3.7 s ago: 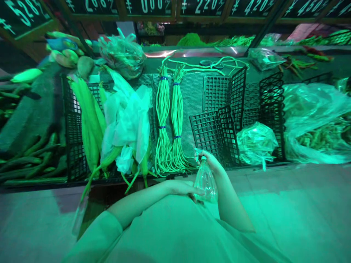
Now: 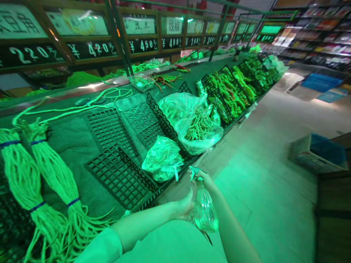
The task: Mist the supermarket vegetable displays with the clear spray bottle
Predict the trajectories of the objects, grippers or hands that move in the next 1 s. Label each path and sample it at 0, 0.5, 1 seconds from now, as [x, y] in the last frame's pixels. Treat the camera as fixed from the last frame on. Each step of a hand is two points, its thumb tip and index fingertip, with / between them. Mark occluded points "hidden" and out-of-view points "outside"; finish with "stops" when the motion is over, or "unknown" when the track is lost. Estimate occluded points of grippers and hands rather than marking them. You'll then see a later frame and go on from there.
clear spray bottle: [204, 205] [232, 176] [216, 152]
right hand: [197, 176]/[193, 172] [229, 153]/[225, 149] [217, 129]/[214, 127]

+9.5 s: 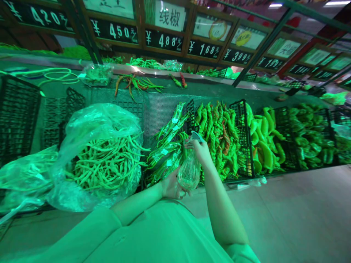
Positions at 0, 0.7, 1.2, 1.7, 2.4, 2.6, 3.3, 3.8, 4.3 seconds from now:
clear spray bottle: [190, 167] [180, 151] [180, 163] [182, 173] [215, 195] [233, 215] [257, 255] [254, 228] [242, 195]
right hand: [193, 140]/[190, 136] [183, 124]/[182, 123] unknown

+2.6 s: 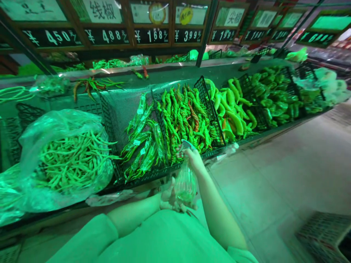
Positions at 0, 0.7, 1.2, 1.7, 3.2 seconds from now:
clear spray bottle: [185, 178] [209, 204] [209, 185] [199, 161] [178, 125]
left hand: [176, 181]/[194, 200] [200, 203]/[216, 221] [204, 187]/[218, 203] [195, 162]/[209, 177] [169, 130]/[182, 133]
right hand: [185, 150]/[181, 144] [200, 171]/[195, 169] [203, 157]/[197, 156] [192, 138]/[188, 138] [181, 103]/[178, 102]

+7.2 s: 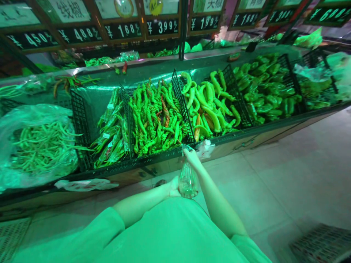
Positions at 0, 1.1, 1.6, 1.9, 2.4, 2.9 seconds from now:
clear spray bottle: hidden [186, 147] [173, 123] [171, 114] [193, 104] [209, 115]

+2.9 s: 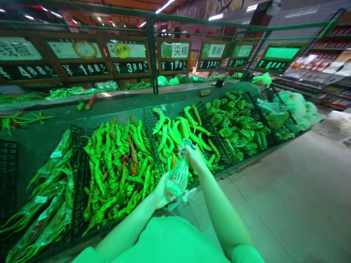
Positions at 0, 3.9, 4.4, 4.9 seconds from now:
clear spray bottle: [179, 174] [206, 148] [212, 140] [223, 152]
left hand: [170, 174]/[182, 179] [198, 152]/[206, 158] unknown
right hand: [185, 147]/[182, 145] [204, 129]/[201, 127] [213, 123]/[211, 122] [220, 135]/[216, 133]

